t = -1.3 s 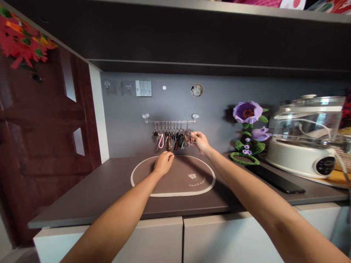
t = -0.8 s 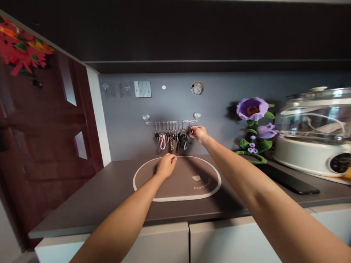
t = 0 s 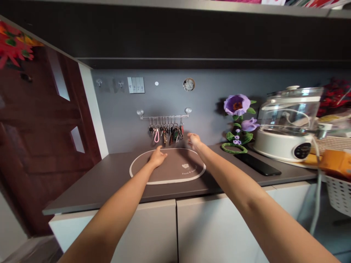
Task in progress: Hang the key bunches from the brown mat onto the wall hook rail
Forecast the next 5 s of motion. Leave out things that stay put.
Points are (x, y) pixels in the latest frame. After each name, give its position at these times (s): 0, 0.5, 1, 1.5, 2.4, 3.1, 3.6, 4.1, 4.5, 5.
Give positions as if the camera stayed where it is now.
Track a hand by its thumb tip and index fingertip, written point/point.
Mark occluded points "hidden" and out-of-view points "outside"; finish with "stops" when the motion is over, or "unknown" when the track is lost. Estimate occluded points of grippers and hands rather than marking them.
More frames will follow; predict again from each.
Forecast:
key bunch with red tag: (182, 131) (182, 131) (182, 131) (182, 131) hidden hidden (180, 148) (175, 151) stops
key bunch with pink loop: (157, 135) (157, 135) (157, 135) (157, 135) (162, 134) (161, 122) (145, 155) (150, 165) (150, 167) (146, 165)
key bunch with brown leather strap: (165, 137) (165, 137) (165, 137) (165, 137) (168, 137) (165, 127) (159, 154) (159, 158) stops
silver key bunch with metal rings: hidden hidden hidden hidden hidden hidden (146, 147) (140, 165) stops
key bunch with black and green fob: (175, 134) (175, 134) (175, 134) (175, 134) (173, 133) (179, 142) (184, 150) (179, 155) stops
dark key bunch with large ring: (171, 135) (171, 135) (171, 135) (171, 135) (171, 134) (167, 122) (171, 164) (171, 164) (175, 166) (182, 159)
left hand: (167, 155)/(162, 146) (163, 158)/(149, 136) (156, 164)/(139, 141) (156, 129)/(150, 127) (153, 125)/(162, 127) (155, 115)/(158, 113) (146, 140)/(148, 142) (148, 153)/(151, 152) (155, 164)/(158, 158) (155, 156)/(153, 158)
right hand: (188, 136)/(188, 134) (176, 150)/(187, 132) (175, 159)/(180, 138) (182, 125)/(184, 126) (181, 124)/(174, 125) unknown

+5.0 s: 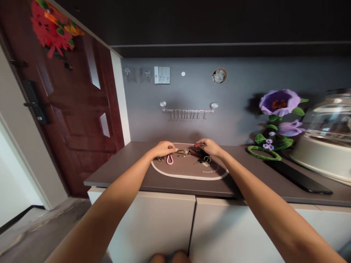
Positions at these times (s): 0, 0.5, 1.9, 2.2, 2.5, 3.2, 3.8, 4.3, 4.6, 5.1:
small black-headed key bunch: (165, 152) (165, 152) (165, 152) (165, 152) (165, 152) (165, 151) (167, 148) (166, 145) (166, 144) (170, 135)
left hand: (177, 150)/(174, 152) (167, 127)/(164, 143) (165, 130)/(163, 134) (162, 144)/(163, 145) (164, 148)/(164, 150) (165, 146)/(165, 148) (166, 143)/(167, 145) (165, 141)/(166, 142) stops
right hand: (199, 147)/(195, 145) (195, 127)/(197, 144) (174, 131)/(174, 132) (169, 148)/(169, 148) (168, 153)/(168, 153) (167, 150)/(168, 150) (168, 144)/(169, 145) (167, 141)/(169, 142) (167, 142)/(169, 143) (171, 131)/(173, 133)

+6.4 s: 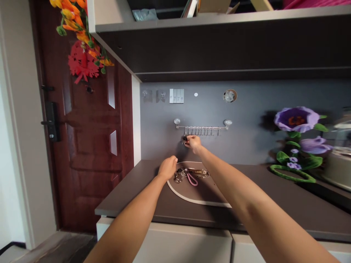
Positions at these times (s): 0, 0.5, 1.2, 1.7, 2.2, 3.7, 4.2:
left hand: (176, 159)/(176, 163) (176, 160)/(177, 163) (180, 169)/(180, 168) (179, 169)/(178, 170) (179, 167)/(179, 166) (180, 162)/(181, 161) (184, 162)/(182, 161)
right hand: (187, 138)/(187, 138) (188, 145)/(187, 145) (187, 168)/(184, 167) (187, 166)/(184, 166) (187, 166)/(184, 166) (184, 165)/(182, 161) (186, 160)/(185, 159)

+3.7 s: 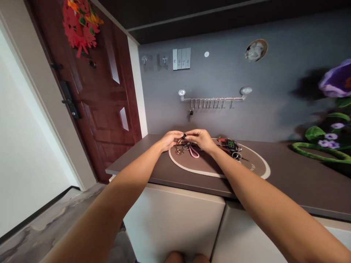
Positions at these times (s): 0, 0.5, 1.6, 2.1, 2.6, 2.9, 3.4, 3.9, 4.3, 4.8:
small black-headed key bunch: (184, 137) (187, 137) (196, 109) (196, 112) (196, 113) stops
left hand: (184, 136)/(185, 135) (187, 136)/(186, 135) (182, 139)/(185, 141) (180, 138)/(183, 140) (178, 135)/(181, 136) (178, 138)/(181, 139) (182, 143)/(182, 143) (182, 143)/(181, 145) (179, 139)/(180, 142) (179, 134)/(180, 138)
right hand: (186, 138)/(185, 135) (189, 133)/(189, 133) (200, 105)/(199, 105) (198, 107)/(197, 108) (199, 112)/(198, 109) (194, 127)/(193, 125) (191, 140)/(189, 139) (191, 140)/(189, 139) (191, 139)/(188, 138) (190, 138)/(187, 136)

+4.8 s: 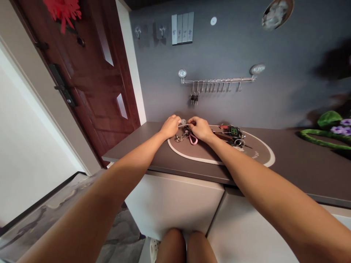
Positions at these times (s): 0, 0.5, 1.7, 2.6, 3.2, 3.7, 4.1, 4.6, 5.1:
key bunch with brown leather strap: (186, 125) (185, 121) (187, 119) (195, 114) (204, 106) (203, 97) (202, 99) (203, 103) (202, 103)
right hand: (190, 125)/(188, 123) (188, 125)/(185, 124) (191, 115)/(190, 118) (199, 108)/(200, 111) (207, 99)/(207, 102) (207, 90)/(207, 90) (206, 93)/(206, 92) (204, 98)/(205, 97) (202, 107)/(204, 106)

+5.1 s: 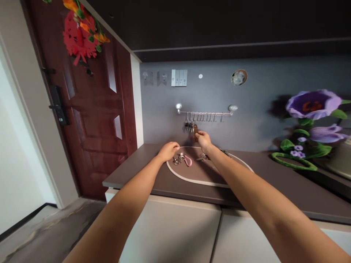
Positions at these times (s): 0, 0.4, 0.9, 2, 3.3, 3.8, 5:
silver key bunch with metal rings: (177, 160) (177, 160) (178, 159) (180, 153) (186, 150) (190, 148) (196, 125)
left hand: (178, 148)/(180, 150) (179, 154)/(179, 155) (174, 159)/(175, 159) (178, 144)/(177, 145) (182, 143)/(180, 144) (189, 150)/(186, 151) (186, 149)/(185, 152)
right hand: (194, 133)/(196, 132) (192, 145)/(194, 141) (186, 154)/(184, 151) (185, 152)/(182, 149) (191, 142)/(190, 144) (192, 141)/(192, 144) (201, 120)/(202, 120)

